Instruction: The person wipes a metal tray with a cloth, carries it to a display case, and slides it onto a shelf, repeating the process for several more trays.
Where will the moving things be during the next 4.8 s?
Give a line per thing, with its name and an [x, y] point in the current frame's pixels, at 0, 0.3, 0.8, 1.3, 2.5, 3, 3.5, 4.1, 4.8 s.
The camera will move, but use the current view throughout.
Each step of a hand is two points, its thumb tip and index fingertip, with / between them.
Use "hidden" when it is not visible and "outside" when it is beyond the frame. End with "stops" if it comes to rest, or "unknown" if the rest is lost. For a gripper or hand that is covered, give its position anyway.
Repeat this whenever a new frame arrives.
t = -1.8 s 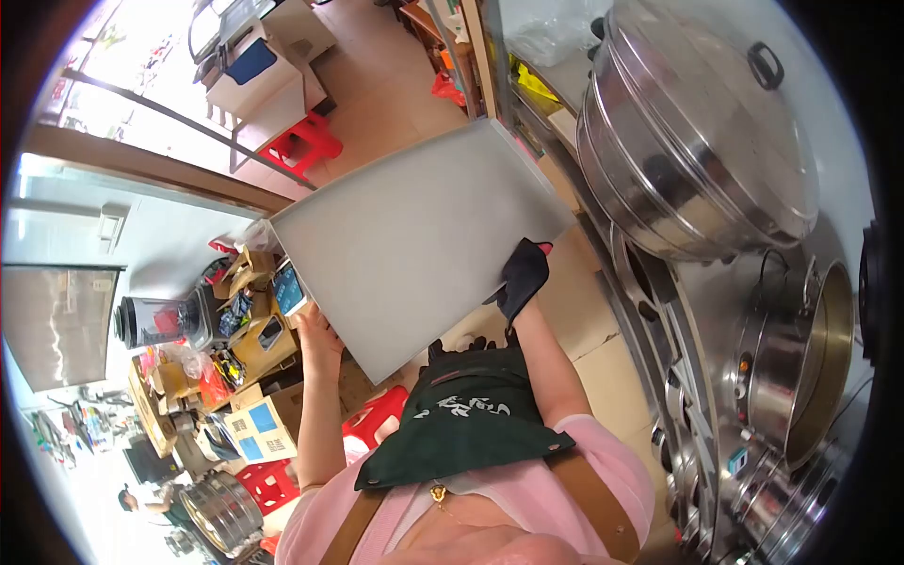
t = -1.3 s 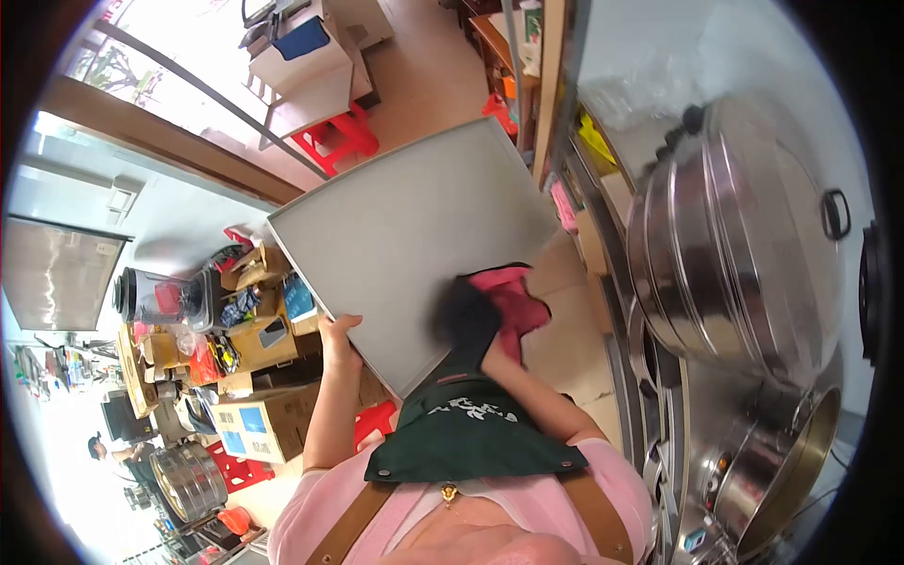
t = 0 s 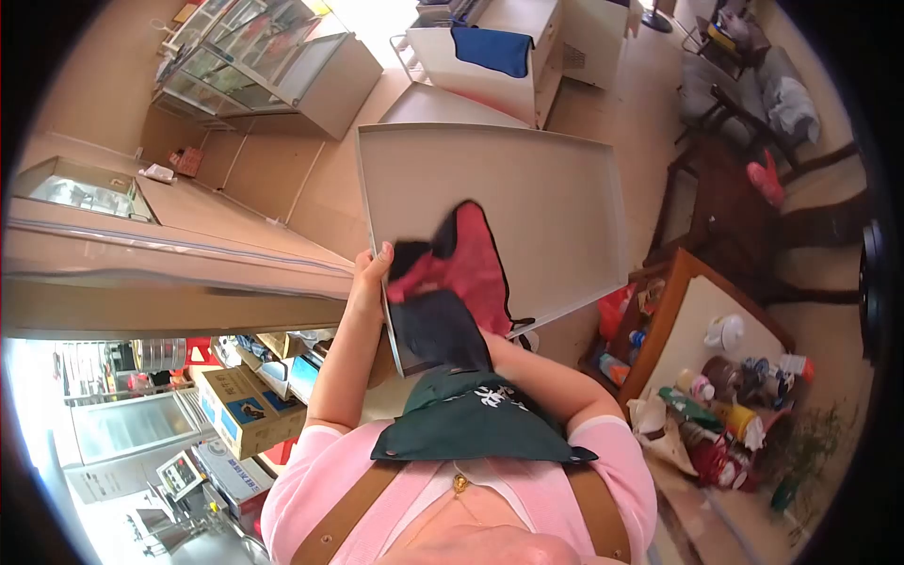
rectangular metal tray: [494, 219] [464, 172] [396, 110] [377, 114] [418, 119] [434, 117] [450, 134] stops
black and pink cloth: [449, 290] [486, 229] [518, 122] [476, 139] [487, 126] [510, 140] [520, 230] [525, 308] [367, 551]
left hand: [390, 242]/[406, 242] [398, 202]/[398, 193] [325, 165]/[326, 143] [312, 150]/[314, 151] [380, 176]/[391, 189] [418, 175]/[422, 186] [449, 180]/[452, 187] [471, 178]/[463, 176] [488, 507]/[489, 503]
right hand: [407, 329]/[399, 324] [466, 244]/[464, 222] [516, 108]/[521, 101] [473, 133]/[470, 132] [484, 111]/[480, 113] [512, 123]/[512, 133] [532, 219]/[528, 224] [531, 307]/[529, 305] [372, 550]/[375, 557]

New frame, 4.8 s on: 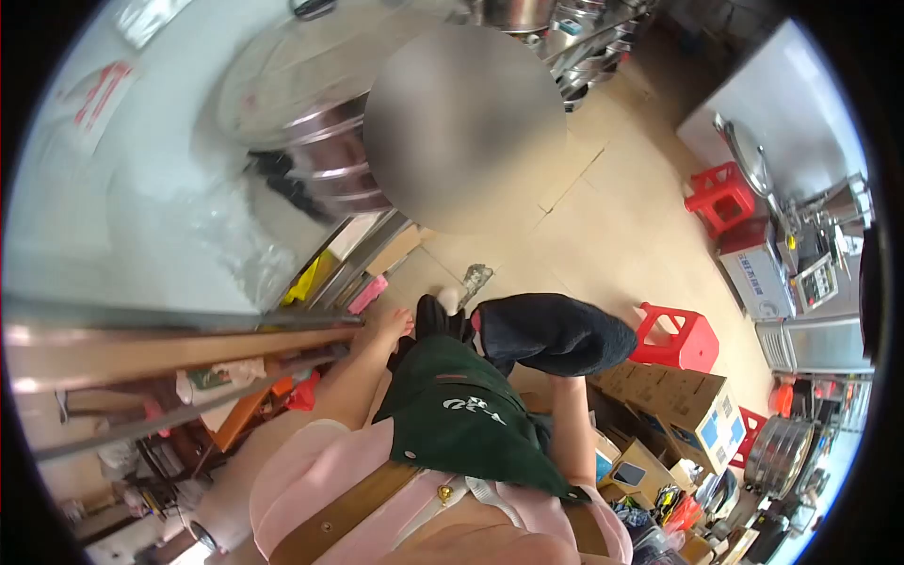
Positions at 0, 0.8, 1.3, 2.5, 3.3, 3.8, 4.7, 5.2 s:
rectangular metal tray: hidden hidden [547, 79] [584, 215] [655, 217] [638, 196] [627, 224] [631, 269]
black and pink cloth: [551, 335] [648, 160] [657, 98] [634, 176] [636, 250] [517, 201] [535, 174] [583, 211]
left hand: [408, 311]/[409, 313] [536, 101]/[539, 107] [533, 79]/[537, 82] [652, 256]/[633, 257] [703, 225]/[693, 232] [727, 196]/[721, 204] [705, 213]/[696, 214] [688, 298]/[680, 322]
right hand: [539, 339]/[546, 315] [650, 159]/[654, 151] [672, 110]/[663, 99] [661, 201]/[640, 204] [640, 259]/[626, 264] [509, 214]/[497, 224] [544, 188]/[539, 205] [583, 225]/[580, 243]

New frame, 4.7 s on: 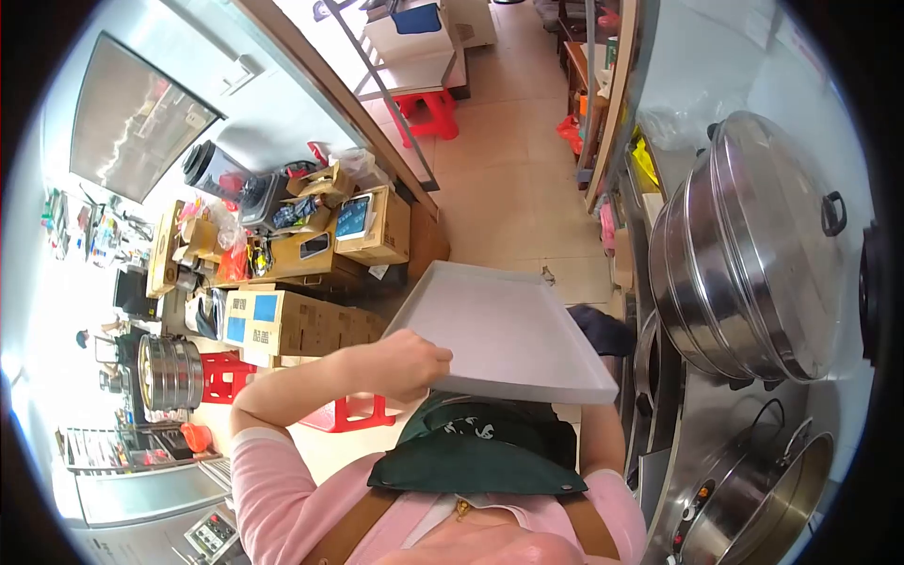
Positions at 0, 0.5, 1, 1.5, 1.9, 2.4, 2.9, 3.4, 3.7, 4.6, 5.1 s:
rectangular metal tray: [497, 328] [462, 298] [465, 261] [455, 303] [450, 316] [405, 321] [427, 330] [427, 334] [438, 328] [507, 338] [518, 331]
black and pink cloth: [600, 331] [537, 338] [513, 335] [449, 225] [450, 257] [566, 276] [602, 269] [583, 352] [561, 387] [575, 426] [678, 449]
left hand: [422, 383]/[434, 372] [394, 290]/[386, 277] [413, 296]/[420, 282] [423, 324]/[422, 314] [418, 336]/[424, 319] [343, 359]/[359, 337] [335, 380]/[352, 346] [344, 368]/[359, 348] [362, 352]/[377, 336] [441, 308]/[448, 292] [468, 300]/[466, 288]
right hand: [585, 321]/[574, 313] [529, 317]/[517, 312] [486, 349]/[500, 317] [420, 228]/[447, 198] [421, 210]/[448, 192] [581, 236]/[606, 234] [610, 246]/[621, 231] [590, 346]/[596, 341] [564, 384]/[573, 385] [567, 409]/[580, 395] [698, 447]/[699, 437]

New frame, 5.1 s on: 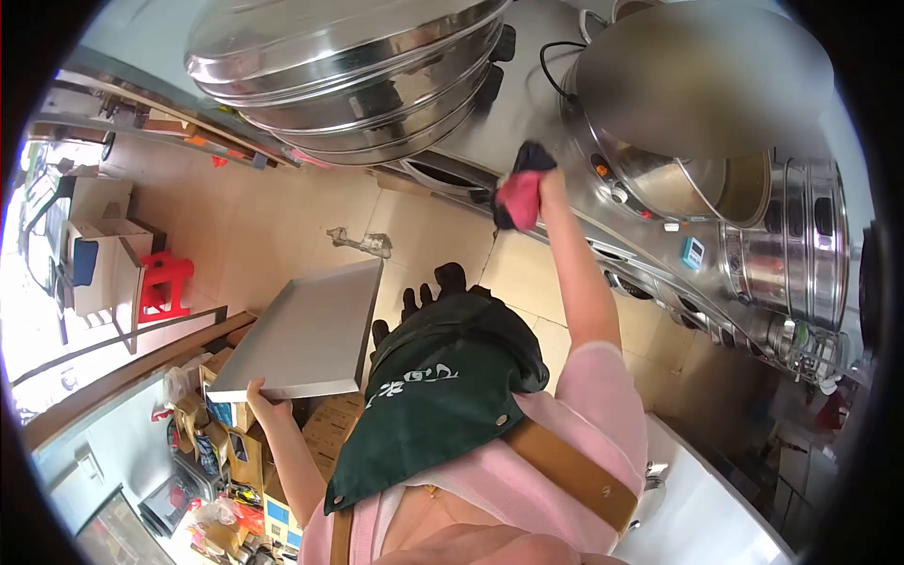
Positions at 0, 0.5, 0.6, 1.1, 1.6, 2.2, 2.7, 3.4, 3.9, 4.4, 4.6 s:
rectangular metal tray: [311, 333] [292, 333] [279, 332] [177, 298] [113, 258] [97, 285] [105, 302] [123, 301] [123, 300] [119, 315] [113, 335]
black and pink cloth: [521, 191] [496, 135] [496, 135] hidden hidden hidden hidden hidden hidden hidden hidden
left hand: [261, 378]/[257, 369] [255, 369]/[256, 362] [249, 358]/[250, 354] [159, 312]/[160, 315] [108, 303]/[108, 295] [102, 304]/[107, 303] [116, 306]/[121, 306] [131, 294]/[137, 297] [128, 304]/[133, 302] [128, 324]/[133, 321] [124, 346]/[128, 346]
right hand: [535, 163]/[524, 159] [450, 231]/[455, 232] [385, 266]/[390, 274] [214, 258]/[225, 268] [148, 218]/[154, 218] [96, 240]/[99, 237] [94, 269]/[95, 265] [113, 263]/[113, 262] [114, 266]/[118, 262] [105, 277]/[108, 276] [99, 296]/[102, 296]

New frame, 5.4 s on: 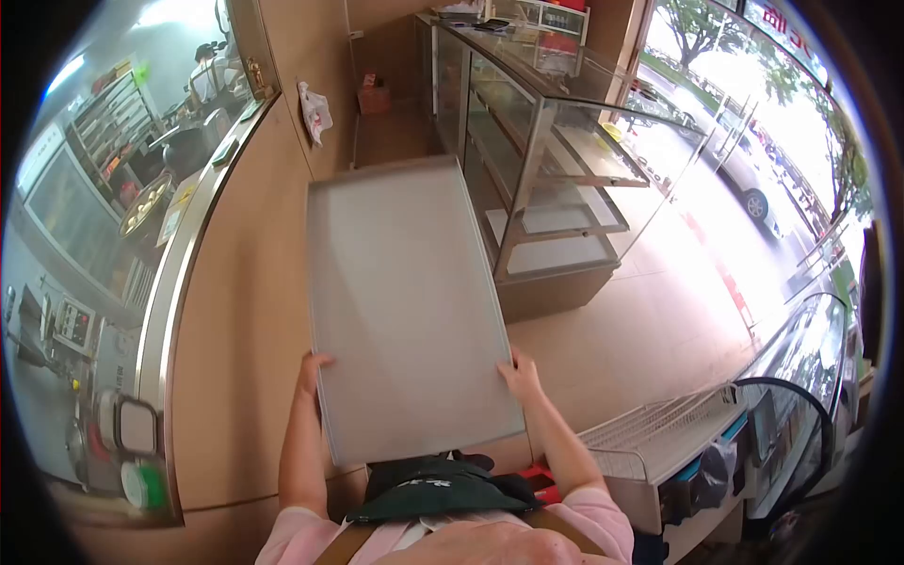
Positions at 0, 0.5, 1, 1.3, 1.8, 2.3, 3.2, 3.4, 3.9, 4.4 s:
rectangular metal tray: hidden hidden [468, 116] [474, 98] [453, 84] [494, 50] stops
rectangular metal tray: [407, 311] [404, 101] [491, 62] [510, 59] [513, 64] [515, 57] [554, 126] [472, 286] [410, 210] [413, 158]
left hand: [326, 357]/[332, 356] [316, 100]/[328, 106] [433, 26]/[440, 33] [457, 18]/[465, 27] [462, 14]/[472, 29] [449, 20]/[463, 15] [392, 70]/[395, 65] [407, 134]/[414, 136] [417, 182]/[407, 192] [400, 133]/[400, 138]
right hand: [501, 365]/[499, 348] [478, 92]/[477, 89] [537, 44]/[536, 50] [547, 52]/[548, 56] [536, 51]/[540, 57] [538, 38]/[541, 41] [344, 89]/[351, 75] [383, 269]/[387, 286] [381, 245]/[384, 252] [382, 202]/[384, 206]

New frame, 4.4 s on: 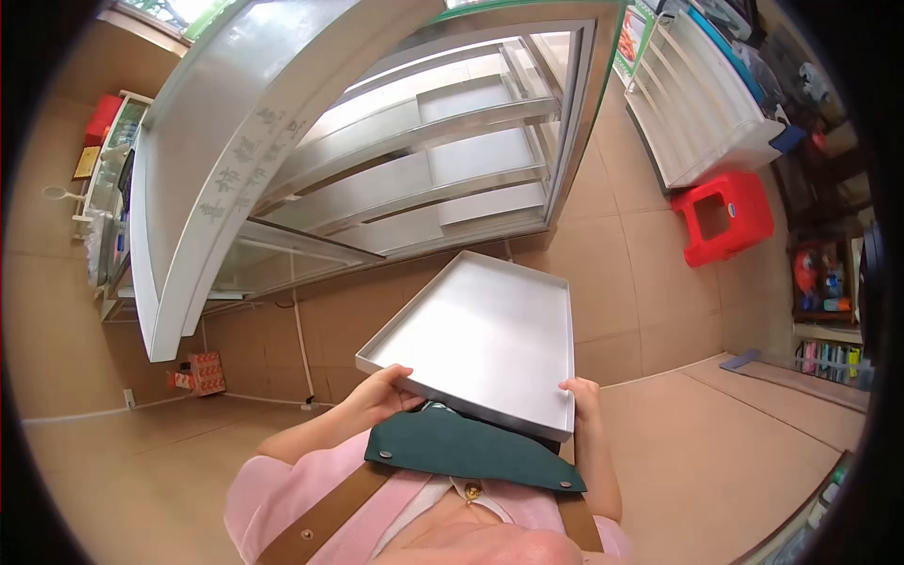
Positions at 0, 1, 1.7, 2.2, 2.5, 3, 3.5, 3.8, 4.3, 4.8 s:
rectangular metal tray: [483, 339] [442, 225] [429, 195] [408, 180] [399, 178] [390, 173] [399, 199] stops
left hand: [410, 369]/[415, 367] [412, 290]/[411, 287] [415, 247]/[416, 241] [400, 233]/[403, 228] [387, 235]/[386, 232] [374, 240]/[373, 238] [407, 244]/[401, 242] [401, 283]/[382, 271] [271, 231]/[253, 231] [316, 227]/[309, 228]
right hand: [563, 386]/[558, 380] [543, 282]/[535, 283] [547, 367]/[548, 371] [533, 378]/[534, 380] [532, 374]/[534, 377] [524, 368]/[526, 370] [529, 366]/[530, 368] [550, 365]/[551, 367] [556, 333]/[557, 332] [452, 281]/[454, 267]

